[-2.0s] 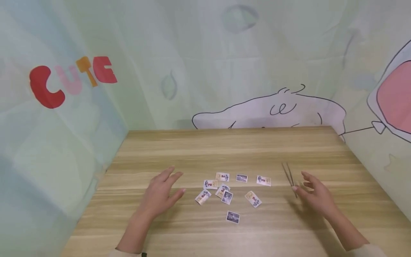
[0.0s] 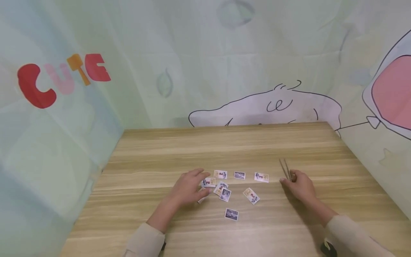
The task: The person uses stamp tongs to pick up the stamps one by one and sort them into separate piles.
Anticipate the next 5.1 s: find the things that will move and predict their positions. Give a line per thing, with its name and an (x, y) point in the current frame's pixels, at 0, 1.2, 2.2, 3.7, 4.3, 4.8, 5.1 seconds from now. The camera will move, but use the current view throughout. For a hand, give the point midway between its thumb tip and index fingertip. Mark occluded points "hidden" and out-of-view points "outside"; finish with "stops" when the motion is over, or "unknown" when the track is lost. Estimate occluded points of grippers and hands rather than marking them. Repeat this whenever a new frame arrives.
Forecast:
metal stamp tongs: (286, 171) (285, 170) (285, 167) (270, 165) (251, 171) (242, 177) (241, 177)
left hand: (203, 180) (216, 189) (216, 190) stops
right hand: (278, 174) (278, 174) (282, 172) (268, 169) (250, 173) (241, 178) (240, 177)

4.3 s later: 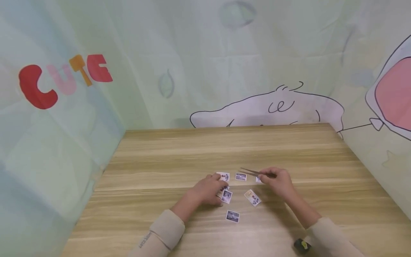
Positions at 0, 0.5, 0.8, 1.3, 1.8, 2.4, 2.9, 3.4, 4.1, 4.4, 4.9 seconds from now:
metal stamp tongs: (252, 173) (244, 179) (243, 178) (240, 178) (240, 177) (240, 177) (244, 173) (242, 167) (238, 155) (234, 154) (223, 154)
orange and white stamp: (223, 176) (223, 176) (223, 176) (223, 176) (223, 176) (224, 175) (228, 169) (227, 162) (224, 149) (220, 148) (211, 151)
right hand: (251, 175) (243, 179) (242, 179) (238, 179) (238, 179) (238, 178) (242, 175) (241, 169) (237, 158) (232, 155) (221, 155)

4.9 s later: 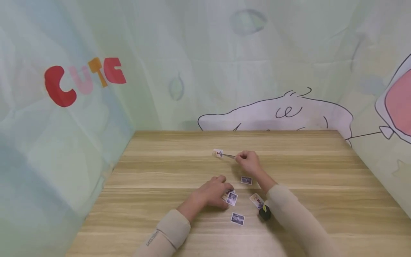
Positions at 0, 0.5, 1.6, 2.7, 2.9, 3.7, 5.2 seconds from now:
metal stamp tongs: (230, 156) (230, 156) (237, 155) (251, 164) (254, 166) (261, 178) (262, 183)
left hand: (223, 197) (223, 197) (223, 198) (223, 197) (223, 197) (223, 197) (236, 195)
right hand: (228, 157) (227, 157) (234, 159) (248, 168) (250, 170) (256, 181) (261, 186)

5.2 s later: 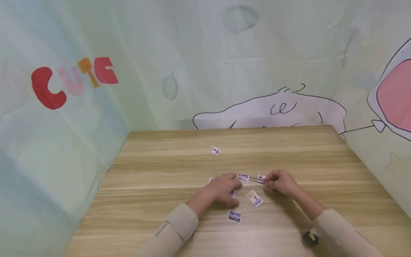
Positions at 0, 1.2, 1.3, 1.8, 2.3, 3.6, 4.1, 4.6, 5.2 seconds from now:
metal stamp tongs: (258, 180) (256, 180) (256, 180) (259, 180) (264, 180) (269, 170) (273, 164) (278, 158) (280, 156)
dark purple stamp: (243, 177) (243, 175) (244, 175) (246, 174) (252, 173) (258, 162) (262, 156) (269, 151) (272, 149)
left hand: (232, 193) (233, 194) (234, 194) (236, 196) (240, 202) (243, 215) stops
right hand: (257, 183) (253, 182) (254, 182) (257, 182) (262, 182) (267, 172) (269, 166) (274, 161) (276, 160)

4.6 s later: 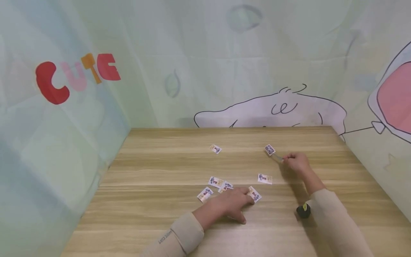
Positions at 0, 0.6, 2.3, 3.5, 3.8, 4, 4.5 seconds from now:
metal stamp tongs: (279, 157) (281, 156) (284, 158) (277, 182) (276, 190) (275, 194) (272, 198)
right hand: (275, 160) (276, 159) (280, 163) (275, 185) (274, 193) (273, 197) (271, 201)

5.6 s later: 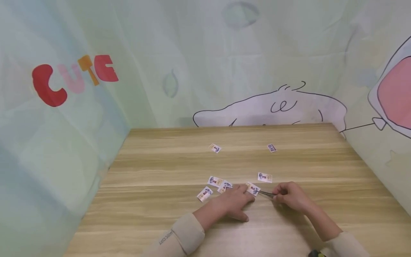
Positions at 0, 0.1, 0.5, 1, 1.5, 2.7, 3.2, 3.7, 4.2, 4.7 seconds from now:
metal stamp tongs: (268, 193) (268, 193) (268, 194) (268, 192) (265, 187) (257, 171) (251, 167) (244, 163) (236, 159) (233, 155)
orange and white stamp: (253, 188) (253, 188) (253, 188) (254, 186) (250, 181) (243, 165) (238, 162) (231, 157) (225, 153) (222, 149)
left hand: (243, 208) (243, 208) (242, 207) (240, 206) (236, 202) (224, 200) (219, 199) stops
right hand: (265, 196) (265, 196) (265, 195) (266, 194) (264, 189) (255, 173) (249, 169) (241, 165) (233, 161) (230, 156)

